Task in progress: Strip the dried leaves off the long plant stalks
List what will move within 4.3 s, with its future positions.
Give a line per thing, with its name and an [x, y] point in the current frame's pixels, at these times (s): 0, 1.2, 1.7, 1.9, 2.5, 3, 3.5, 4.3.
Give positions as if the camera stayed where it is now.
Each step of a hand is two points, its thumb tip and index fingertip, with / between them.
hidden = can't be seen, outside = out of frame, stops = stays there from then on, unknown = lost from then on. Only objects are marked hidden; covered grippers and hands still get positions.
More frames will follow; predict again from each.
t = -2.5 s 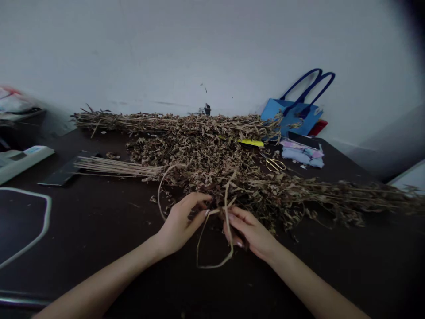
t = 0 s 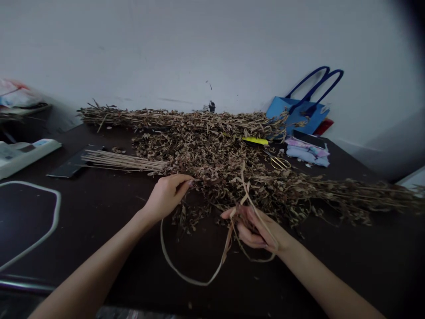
bundle of leafy dried stalks: [238, 179] [238, 179] [238, 179] [238, 179] [231, 175] [228, 174] [229, 174] [229, 178]
single long dried stalk: hidden hidden hidden hidden hidden hidden [220, 166] [223, 182]
left hand: [191, 183]/[194, 181] [201, 217]/[213, 212] [197, 202]/[198, 203] [195, 208]/[191, 214] [184, 179]/[188, 173] [173, 175]/[180, 160] [167, 171]/[173, 159] [177, 176]/[185, 169]

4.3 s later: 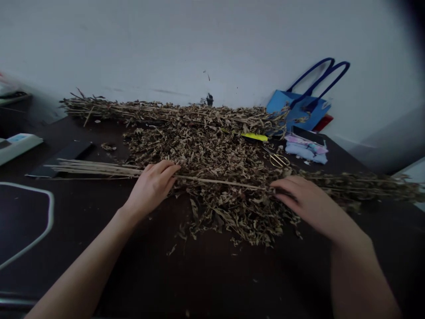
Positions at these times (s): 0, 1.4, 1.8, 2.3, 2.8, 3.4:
bundle of leafy dried stalks: [229, 179] [223, 141] stops
single long dried stalk: [222, 183] [214, 151] [218, 160] [217, 159] [216, 185] [218, 128]
left hand: [172, 177]/[182, 168] [181, 180]/[184, 163] [208, 219]/[216, 193] [202, 195]/[206, 175] [182, 225]/[183, 195] [247, 250]/[252, 227]
right hand: [279, 194]/[271, 187] [251, 154]/[244, 149] [271, 173]/[263, 165] [280, 184]/[273, 179] [273, 206]/[267, 211] [283, 188]/[272, 185]

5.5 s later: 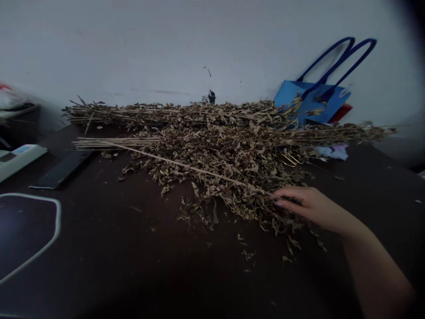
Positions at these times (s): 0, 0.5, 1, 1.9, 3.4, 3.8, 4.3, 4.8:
single long dried stalk: [222, 177] [223, 178] [223, 177] [218, 175] [194, 186] [195, 186] [196, 183] [195, 182]
right hand: [278, 202]/[271, 201] [277, 204]/[270, 201] [280, 202]/[274, 197] [291, 204]/[286, 206] [249, 206]/[247, 207] [250, 206]/[250, 210] stops

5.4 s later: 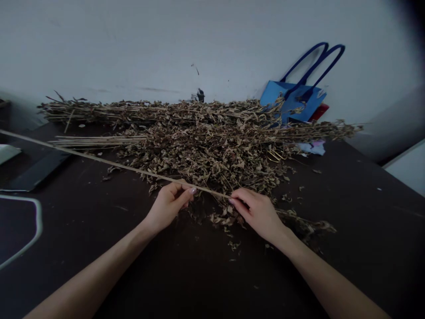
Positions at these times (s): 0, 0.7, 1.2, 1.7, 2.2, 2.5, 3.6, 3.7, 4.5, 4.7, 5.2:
single long dried stalk: [179, 183] [166, 182] [163, 179] [163, 189] [165, 188] [166, 184] [169, 183] [169, 177] [179, 160] [178, 164] [163, 190]
left hand: [194, 190]/[194, 196] [192, 183]/[192, 185] [189, 181]/[189, 175] [199, 195]/[198, 193] [199, 198]/[198, 194] [200, 195]/[202, 190] [198, 191]/[194, 200] [197, 189]/[192, 198] [219, 247]/[229, 240] [208, 208]/[214, 192] [199, 191]/[204, 192]
right hand: [234, 200]/[232, 203] [243, 197]/[234, 188] [240, 195]/[236, 197] [236, 199]/[230, 201] [237, 198]/[231, 199] [238, 197]/[231, 196] [240, 195]/[231, 192] [242, 193]/[233, 192] [257, 185]/[249, 183] [256, 187]/[247, 185] [235, 201]/[228, 197]

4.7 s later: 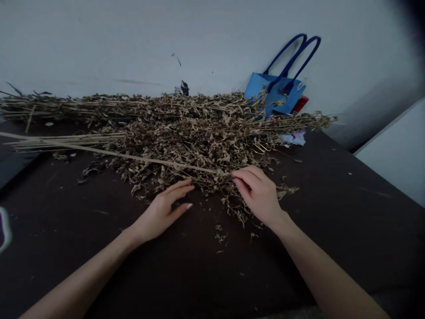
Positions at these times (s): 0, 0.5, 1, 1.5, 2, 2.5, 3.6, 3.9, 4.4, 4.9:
single long dried stalk: [158, 161] [144, 190] [145, 196] [145, 194] [142, 188] [134, 179] [136, 193] [136, 191] [135, 185] [123, 178]
left hand: [192, 205]/[199, 188] [181, 188]/[188, 188] [191, 197]/[196, 198] [191, 198]/[196, 199] [183, 189]/[187, 192] [164, 175]/[170, 179] [188, 196]/[192, 197] [188, 196]/[191, 197] [184, 191]/[186, 194] [169, 177]/[168, 180]
right hand: [239, 180]/[230, 178] [219, 195]/[213, 192] [215, 204]/[204, 199] [219, 192]/[215, 190] [237, 182]/[226, 176] [238, 187]/[237, 183] [219, 201]/[211, 199] [221, 197]/[217, 198] [232, 186]/[223, 185] [234, 194]/[228, 188]

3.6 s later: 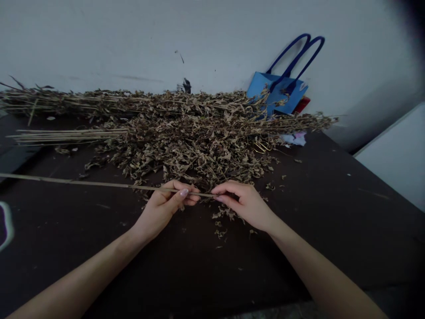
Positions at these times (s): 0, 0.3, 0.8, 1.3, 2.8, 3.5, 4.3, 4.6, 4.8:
single long dried stalk: [138, 187] [138, 185] [138, 180] [126, 172] [127, 174] [130, 168] [128, 176] stops
left hand: [189, 191]/[193, 192] [190, 192]/[193, 193] [185, 187]/[187, 189] [171, 172]/[170, 176] [194, 198]/[195, 197] [190, 199]/[191, 191] [190, 193]/[188, 207] [192, 197]/[189, 213] [191, 198]/[190, 213]
right hand: [220, 197]/[212, 196] [222, 194]/[217, 194] [232, 183]/[224, 182] [235, 191]/[228, 185] [210, 206]/[209, 207] [214, 199]/[212, 201] [209, 207]/[209, 203] [210, 205]/[213, 212] [212, 203]/[213, 214]

